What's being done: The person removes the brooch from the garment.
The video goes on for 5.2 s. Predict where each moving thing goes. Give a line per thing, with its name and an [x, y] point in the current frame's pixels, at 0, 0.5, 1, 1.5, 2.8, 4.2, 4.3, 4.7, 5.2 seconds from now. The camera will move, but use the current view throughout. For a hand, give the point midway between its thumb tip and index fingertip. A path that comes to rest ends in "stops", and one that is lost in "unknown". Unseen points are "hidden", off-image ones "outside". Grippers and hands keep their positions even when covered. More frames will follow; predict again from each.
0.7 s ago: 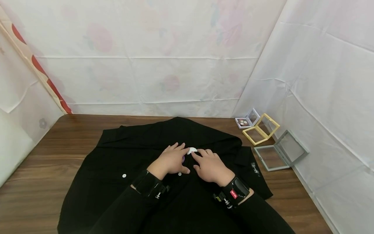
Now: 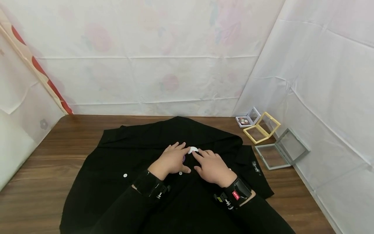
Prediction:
round red brooch with white back: [193, 150] [192, 150] [194, 150] [193, 150] [185, 149] [179, 150] [182, 151] [187, 152] [186, 150]
left hand: [186, 160] [187, 150] [185, 153] [184, 149] [178, 146] [169, 153] [172, 154] [177, 156] [177, 155]

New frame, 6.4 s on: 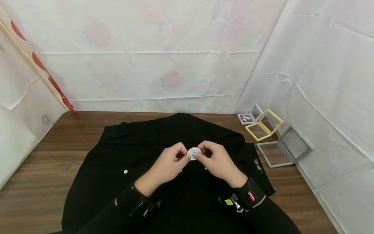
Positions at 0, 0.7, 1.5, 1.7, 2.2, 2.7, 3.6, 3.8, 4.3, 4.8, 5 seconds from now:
round red brooch with white back: [194, 153] [194, 153] [193, 154] [193, 154] [193, 154] [193, 154] [196, 157] [196, 158] [198, 161] [214, 170] [231, 159]
right hand: [189, 154] [189, 153] [188, 154] [187, 155] [188, 155] [188, 155] [192, 157] [190, 157] [191, 160] [211, 173] [227, 163]

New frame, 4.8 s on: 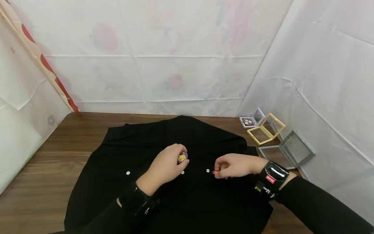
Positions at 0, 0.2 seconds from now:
round red brooch with white back: [216, 172] [233, 162]
right hand: [212, 175] [228, 166]

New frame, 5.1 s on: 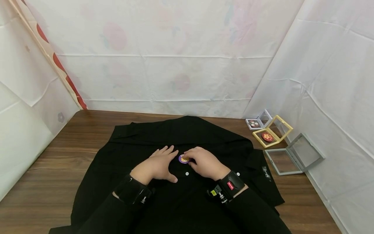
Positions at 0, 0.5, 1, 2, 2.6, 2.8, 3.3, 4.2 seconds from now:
round purple and yellow brooch with white back: [184, 159] [184, 155] [186, 150] stops
right hand: [180, 161] [181, 157] [185, 151] [184, 154] [183, 154] [183, 155] [181, 156] [179, 161]

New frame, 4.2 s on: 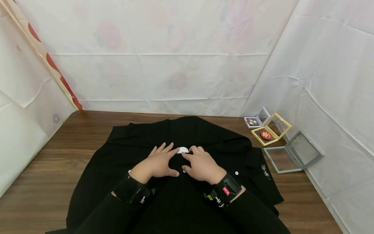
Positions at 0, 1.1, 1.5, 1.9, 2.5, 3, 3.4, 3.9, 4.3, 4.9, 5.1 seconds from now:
round purple and yellow brooch with white back: [183, 151] [183, 151] [183, 150] [183, 151] [183, 150] [181, 150] [175, 150] [177, 149] [178, 148] [177, 154] [177, 155]

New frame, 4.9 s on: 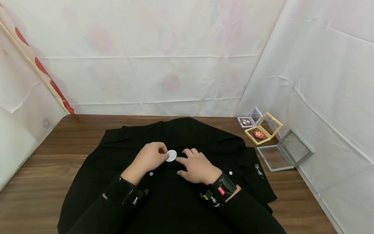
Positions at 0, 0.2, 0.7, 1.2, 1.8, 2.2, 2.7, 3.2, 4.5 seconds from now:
round purple and yellow brooch with white back: [171, 156] [171, 156] [169, 152] [176, 148] [181, 150] [183, 150] [181, 150] [181, 150] [195, 163]
left hand: [162, 156] [161, 157] [160, 154] [165, 151] [170, 153] [173, 155] [172, 154] [171, 153] [183, 164]
right hand: [171, 166] [171, 166] [171, 166] [177, 156] [177, 153] [178, 152] [176, 151] [176, 152] [186, 164]

